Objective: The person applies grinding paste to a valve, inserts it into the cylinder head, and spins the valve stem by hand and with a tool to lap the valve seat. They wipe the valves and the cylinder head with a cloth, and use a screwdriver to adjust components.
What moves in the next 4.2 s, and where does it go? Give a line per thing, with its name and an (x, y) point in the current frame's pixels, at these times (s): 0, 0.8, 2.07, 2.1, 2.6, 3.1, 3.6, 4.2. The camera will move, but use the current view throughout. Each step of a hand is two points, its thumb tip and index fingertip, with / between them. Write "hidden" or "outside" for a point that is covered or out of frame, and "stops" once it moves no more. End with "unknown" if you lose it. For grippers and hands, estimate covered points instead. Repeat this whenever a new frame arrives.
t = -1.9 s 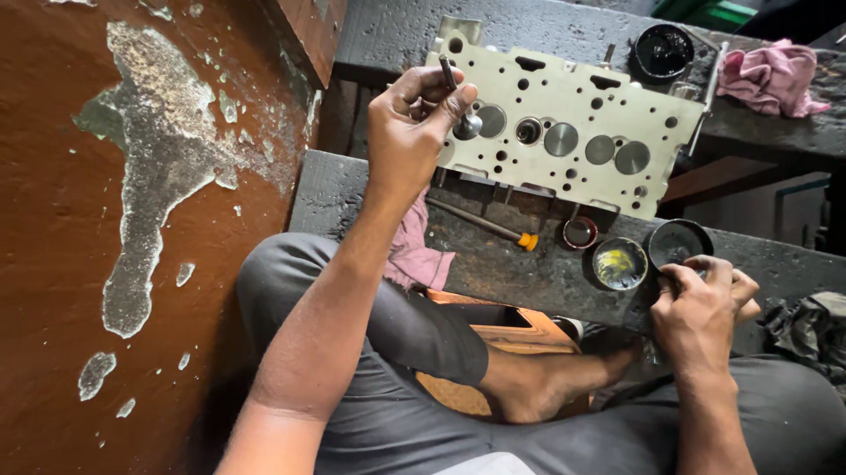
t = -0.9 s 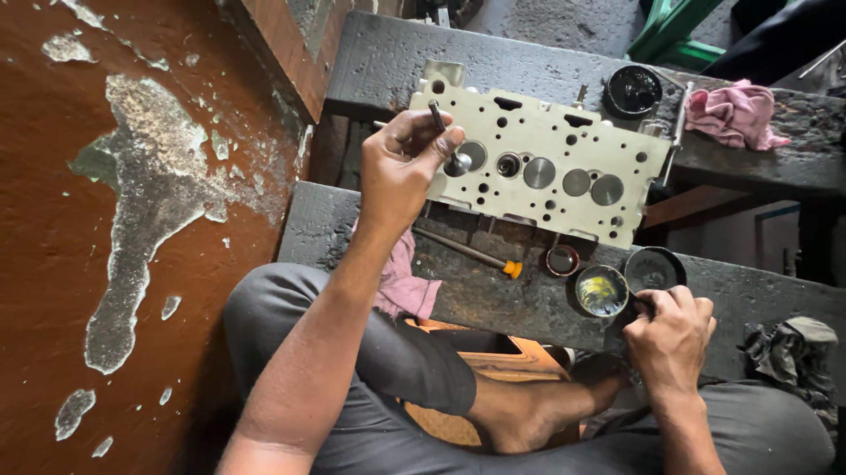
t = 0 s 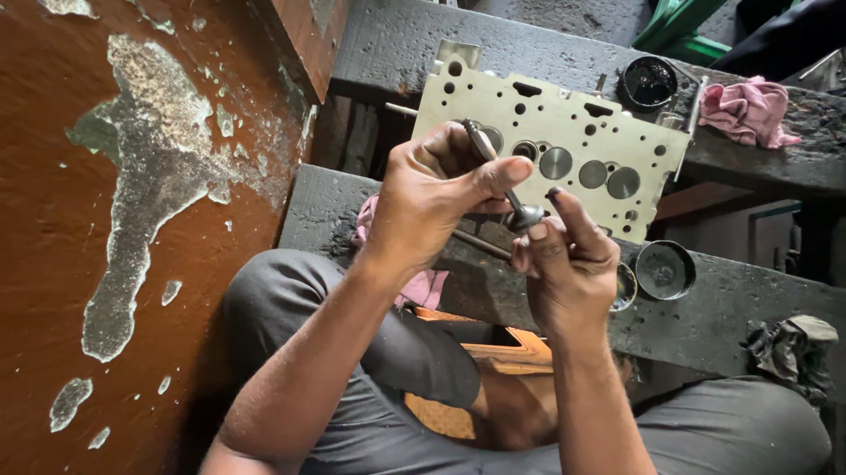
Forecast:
metal engine valve: (504, 179) (511, 187) (522, 196) (519, 196) (427, 122) (424, 122) (453, 133) (498, 178)
pink cloth: (407, 270) (407, 270) (407, 270) (407, 270) (393, 258) (400, 250) (409, 274) (409, 274)
left hand: (512, 163)/(500, 163) (513, 185)/(516, 162) (530, 196)/(519, 188) (525, 196)/(517, 186) (428, 111)/(423, 92) (428, 111)/(422, 96) (460, 126)/(451, 105) (502, 172)/(496, 158)
right hand: (542, 231)/(560, 194) (534, 232)/(543, 210) (538, 233)/(539, 200) (538, 233)/(537, 201) (395, 275)/(406, 229) (401, 267)/(412, 253) (416, 261)/(432, 237) (518, 223)/(515, 194)

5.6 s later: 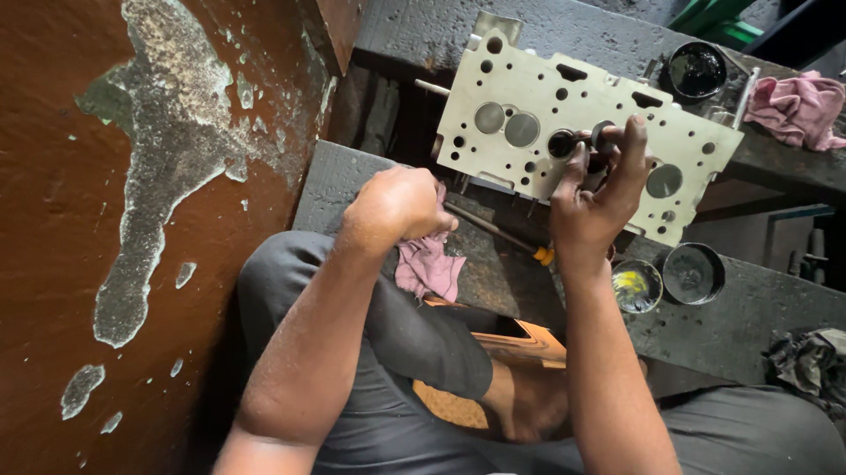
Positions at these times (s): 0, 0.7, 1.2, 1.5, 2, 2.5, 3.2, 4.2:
metal engine valve: (603, 140) (574, 150) (574, 145) (574, 145) (574, 145) (574, 145) hidden hidden
pink cloth: (427, 261) (457, 195) (526, 167) (519, 203) (446, 162) (438, 192) (422, 233) (422, 233)
lapping stick with orange suction cup: (497, 232) (497, 232) (497, 232) (497, 232) (500, 232) (663, 188) (607, 146) (613, 149)
left hand: (449, 229)/(428, 210) (469, 157)/(466, 145) (518, 125)/(526, 101) (467, 69)/(507, 91) (408, 61)/(436, 84) (461, 113)/(434, 132) (454, 175)/(442, 172) (668, 223)/(610, 125)
right hand: (581, 155)/(633, 127) (569, 203)/(599, 144) (502, 215)/(516, 181) (452, 275)/(444, 263) (528, 265)/(535, 238) (592, 189)/(605, 171) (567, 152)/(573, 138) (766, 23)/(697, 4)

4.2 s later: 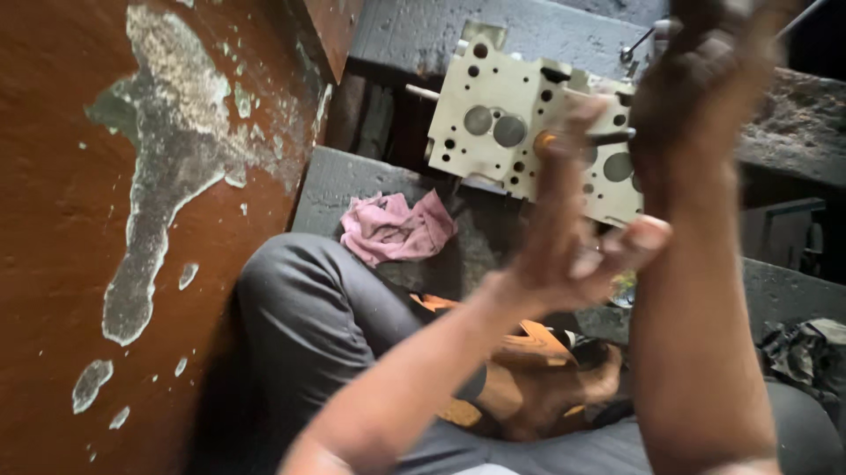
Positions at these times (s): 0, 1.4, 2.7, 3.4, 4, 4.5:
metal engine valve: hidden hidden (468, 74) (477, 86) (482, 88) (494, 99)
lapping stick with orange suction cup: (590, 140) (592, 134) (497, 229) (517, 238) stops
left hand: (642, 208)/(581, 116) (498, 37)/(486, 48) (471, 62)/(472, 52) (500, 67)/(478, 79) (507, 73)/(488, 81) (520, 88)/(500, 89)
right hand: (730, 9)/outside (577, 156)/(637, 121) (538, 272)/(551, 263) (619, 321)/(629, 297) stops

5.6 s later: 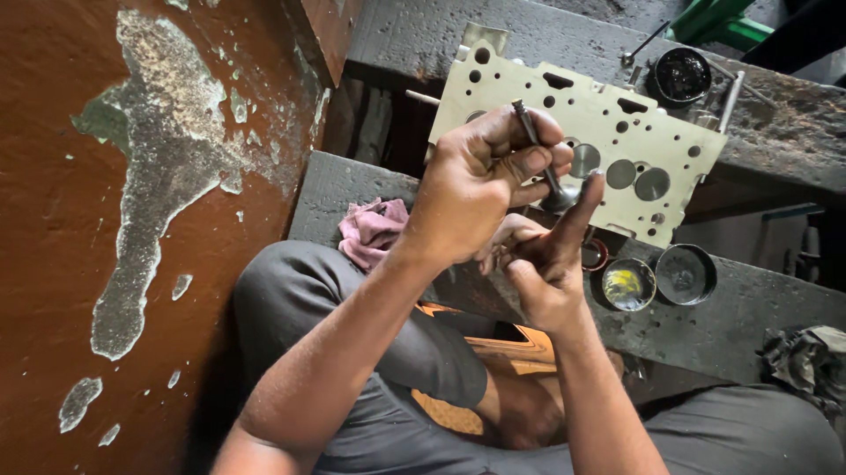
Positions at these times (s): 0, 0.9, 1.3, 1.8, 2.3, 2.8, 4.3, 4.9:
metal engine valve: (542, 158) (551, 162) (554, 163) (555, 165) (565, 160) (557, 161) (541, 164) (539, 166)
left hand: (546, 155)/(558, 141) (554, 159)/(562, 144) (556, 158)/(564, 143) (562, 163)/(569, 146) (572, 163)/(576, 145) (571, 160)/(569, 142) (572, 155)/(541, 158) (569, 151)/(537, 159)
right hand: (511, 266)/(607, 180) (548, 259)/(613, 189) (551, 253)/(608, 176) (546, 250)/(613, 191) (549, 248)/(617, 183) (554, 244)/(599, 178) (542, 242)/(593, 187) (553, 238)/(579, 191)

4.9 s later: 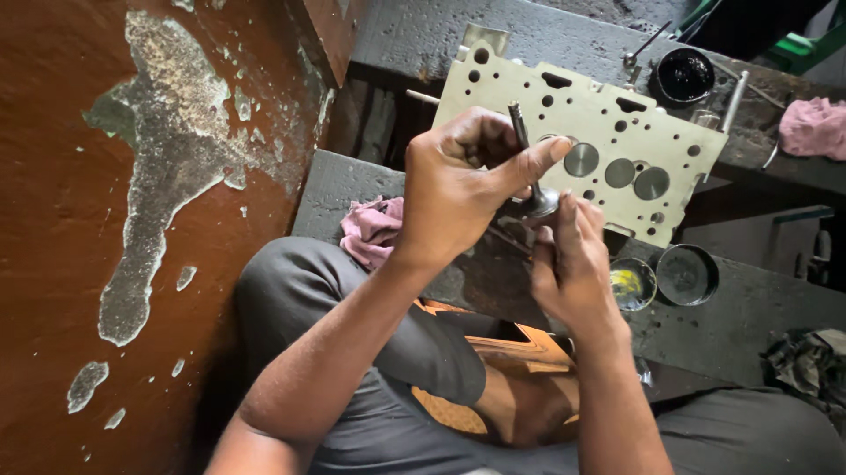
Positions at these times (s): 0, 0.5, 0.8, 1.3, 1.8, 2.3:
metal engine valve: (527, 161) (519, 138) (514, 139) (513, 138) (534, 152) (544, 160)
left hand: (556, 146)/(526, 154) (539, 122)/(514, 136) (534, 123)/(511, 139) (534, 124)/(512, 138) (542, 144)/(538, 130) (543, 158)/(552, 135)
right hand: (546, 235)/(569, 186) (580, 305)/(588, 248) (578, 300)/(585, 250) (578, 299)/(586, 251) (576, 281)/(627, 187) (564, 284)/(592, 183)

